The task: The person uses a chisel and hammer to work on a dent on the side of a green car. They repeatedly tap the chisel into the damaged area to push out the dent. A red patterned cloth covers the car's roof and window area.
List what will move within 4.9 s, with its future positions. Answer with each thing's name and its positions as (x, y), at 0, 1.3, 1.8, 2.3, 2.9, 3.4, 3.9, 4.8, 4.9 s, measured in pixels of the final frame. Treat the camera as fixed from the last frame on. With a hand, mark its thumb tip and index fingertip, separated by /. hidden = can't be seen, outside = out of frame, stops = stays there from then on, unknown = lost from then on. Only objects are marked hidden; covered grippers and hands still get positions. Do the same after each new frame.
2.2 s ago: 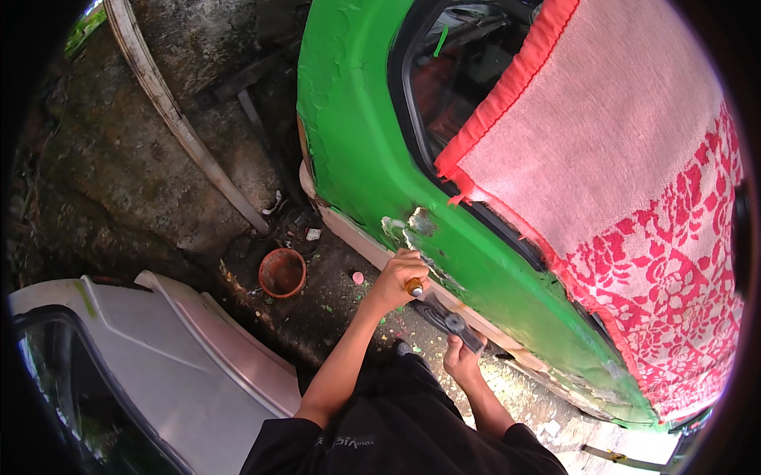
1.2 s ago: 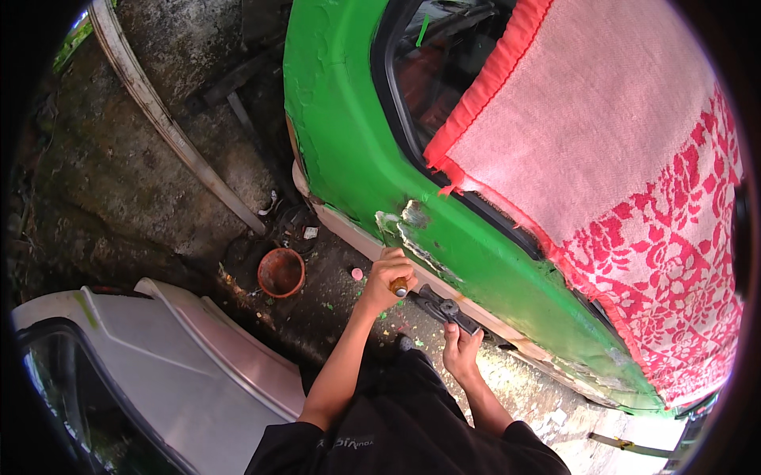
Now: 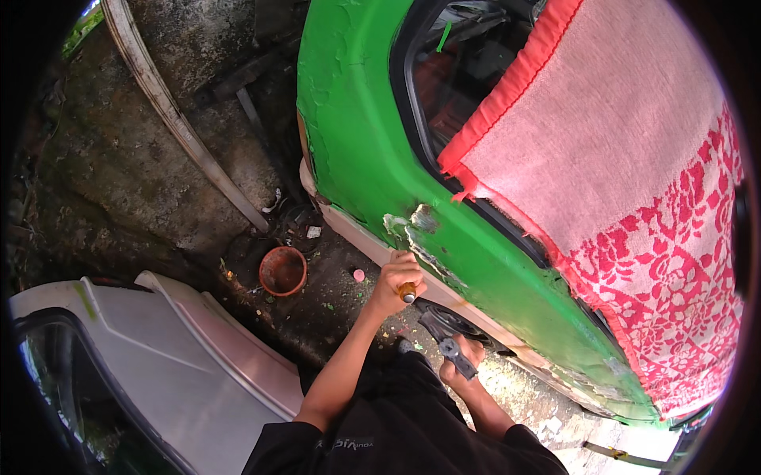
chisel with amber handle: (407, 290) (428, 265) (443, 267) (439, 263) (437, 264) (433, 263) (437, 260) (385, 272) (350, 272)
dark metal hammer: (451, 349) (463, 305) (490, 301) (485, 294) (472, 286) (471, 287) (465, 290) (472, 297) (470, 295)
left hand: (426, 285)/(409, 285) (439, 263)/(426, 262) (445, 265)/(441, 262) (443, 260)/(435, 260) (441, 264)/(436, 262) (439, 261)/(432, 262) (440, 261)/(434, 260) (402, 263)/(389, 266) (368, 258)/(355, 267)
right hand: (443, 346)/(445, 344) (459, 316)/(455, 327) (476, 308)/(469, 322) (477, 305)/(468, 319) (472, 302)/(463, 316) (474, 302)/(465, 318) (468, 305)/(460, 319) (470, 308)/(456, 327) (468, 307)/(454, 326)

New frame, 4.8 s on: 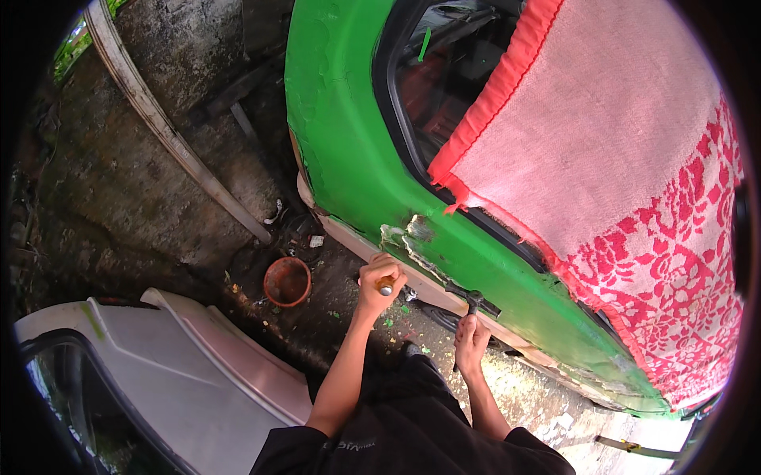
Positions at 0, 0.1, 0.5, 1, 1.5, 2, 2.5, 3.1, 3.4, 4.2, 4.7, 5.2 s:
chisel with amber handle: (384, 283) (349, 284) (327, 286) (385, 296) (420, 294) (421, 290) (419, 284) (417, 281) (413, 281) (386, 291) (408, 312) (431, 311)
dark metal hammer: (473, 303) (471, 301) (461, 299) (471, 303) (477, 334) (474, 332) (475, 325) (453, 306) (455, 303) (450, 298) (475, 307) (480, 337)
left hand: (401, 272)/(388, 276) (367, 269)/(355, 278) (350, 270)/(336, 285) (405, 283)/(390, 289) (432, 284)/(421, 286) (433, 276)/(420, 283) (433, 269)/(418, 278) (429, 266)/(416, 276) (428, 265)/(414, 276) (397, 271)/(388, 284) (426, 291)/(412, 304) (445, 302)/(431, 305)
right hand: (471, 314)/(458, 333) (469, 313)/(456, 332) (460, 311)/(449, 328) (469, 316)/(456, 335) (465, 338)/(457, 346) (457, 332)/(454, 337) (458, 325)/(450, 329) (457, 320)/(454, 328) (453, 317)/(454, 327) (449, 308)/(449, 328) (472, 319)/(462, 336) (474, 349)/(466, 356)

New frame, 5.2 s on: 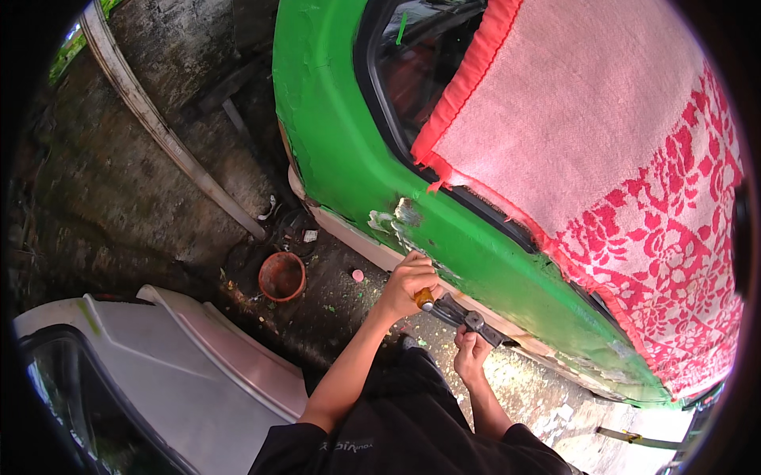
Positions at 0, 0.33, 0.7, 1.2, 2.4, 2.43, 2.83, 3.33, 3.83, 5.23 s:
chisel with amber handle: (422, 296) (428, 298) (431, 296) (438, 284) (448, 279) (449, 279) (448, 277) (422, 285) (436, 296) (442, 284)
dark metal hammer: (473, 322) (457, 334) (475, 357) (479, 326) (513, 324) (498, 314) (495, 303) (506, 304) (490, 313) (498, 321)
left hand: (436, 286)/(421, 289) (443, 291)/(427, 293) (444, 294)/(433, 293) (448, 286)/(438, 283) (453, 278)/(446, 278) (454, 278)/(448, 277) (455, 272)/(445, 274) (433, 278)/(422, 281) (443, 290)/(440, 291) (451, 277)/(438, 280)
right hand: (467, 334)/(460, 342) (455, 348)/(457, 346) (455, 352)/(460, 354) (471, 336)/(468, 341) (487, 323)/(477, 324) (484, 323)/(475, 324) (491, 313)/(482, 318) (501, 313)/(485, 326) (484, 322)/(473, 332) (486, 326)/(478, 330)

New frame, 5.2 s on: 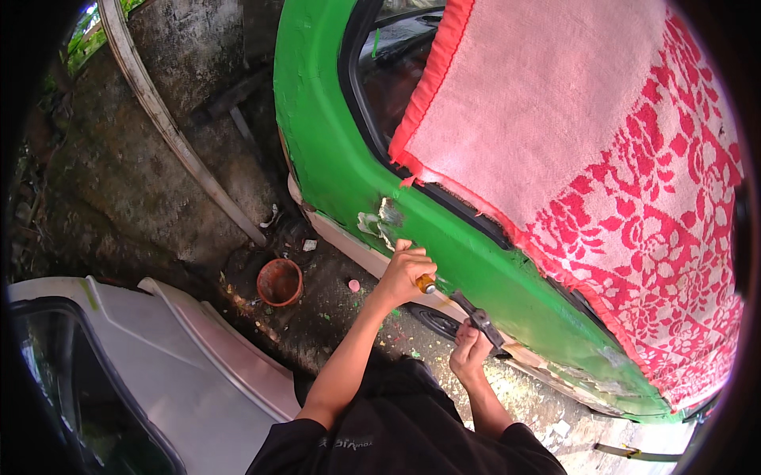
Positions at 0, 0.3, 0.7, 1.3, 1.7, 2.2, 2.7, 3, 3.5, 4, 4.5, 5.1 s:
chisel with amber handle: (423, 281) (426, 279) (433, 275) (435, 275) (431, 272) (436, 272) (426, 287) (422, 289) (419, 288) (419, 284) (425, 281) (427, 287)
dark metal hammer: (479, 321) (484, 321) (500, 326) (499, 320) (475, 297) (472, 296) (482, 302) (484, 307) (461, 329) (478, 335) (482, 336) (475, 316)
left hand: (433, 275)/(419, 278) (435, 274)/(423, 276) (440, 271)/(429, 273) (439, 270)/(431, 271) (438, 269)/(430, 271) (436, 267)/(432, 268) (433, 285)/(428, 284) (432, 283)/(426, 283) (430, 279)/(416, 282) (427, 282)/(419, 280) (431, 281)/(426, 279) (434, 287)/(426, 283)
right hand: (466, 324)/(459, 329) (473, 328)/(464, 339) (485, 331)/(467, 328) (482, 320)/(466, 324) (471, 306)/(463, 313) (467, 305)/(464, 315) (478, 308)/(466, 321) (478, 315)/(467, 325) (453, 330)/(451, 338) (455, 334)/(451, 341) (461, 330)/(452, 339) (468, 321)/(455, 330)

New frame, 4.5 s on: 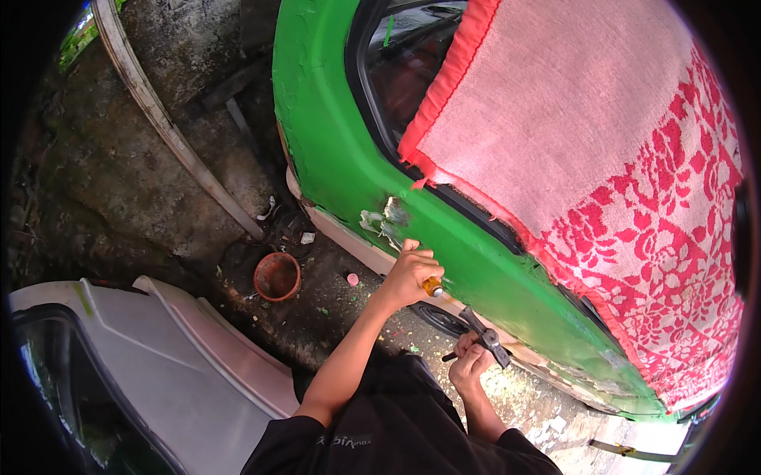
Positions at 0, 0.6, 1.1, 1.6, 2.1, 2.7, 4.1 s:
chisel with amber handle: (430, 284) (432, 290) (429, 292) (427, 286) (419, 297) (420, 295) (422, 291)
dark metal hammer: (487, 340) (481, 319) (484, 319) (477, 328) (467, 345) (461, 341) (475, 331)
left hand: (436, 283)/(431, 282) (439, 290)/(431, 286) (437, 287)/(426, 289) (436, 282)/(426, 283) (428, 297)/(416, 293) (426, 292)/(416, 291) (426, 289)/(422, 287)
right hand: (467, 335)/(457, 343) (474, 325)/(459, 333) (476, 327)/(461, 332) (469, 336)/(457, 339) (456, 352)/(451, 355) (452, 340)/(446, 348) (469, 336)/(455, 339)

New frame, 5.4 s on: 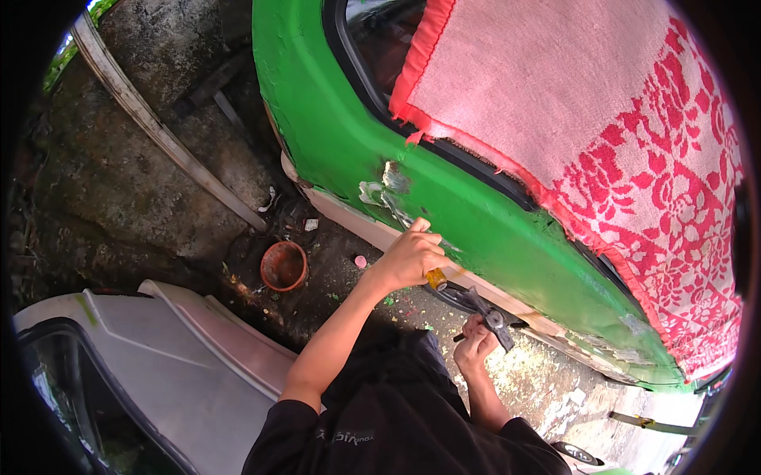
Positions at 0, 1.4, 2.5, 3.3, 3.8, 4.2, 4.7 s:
chisel with amber handle: (434, 277) (443, 262) (455, 255) (445, 252) (449, 241) stops
dark metal hammer: (493, 321) (498, 296) (504, 307) (513, 320) (500, 283) (537, 290) (533, 276)
left hand: (436, 272)/(430, 268) (442, 264)/(450, 256) (467, 242)/(451, 250) (457, 242)/(440, 243) (459, 233)/(443, 235) (461, 230)/(445, 235) (457, 224)/(442, 231)
right hand: (481, 325)/(468, 328) (494, 301)/(475, 304) (498, 317)/(476, 311) (494, 319)/(484, 325) (488, 288)/(480, 295) (509, 282)/(497, 293) (522, 280)/(502, 291)

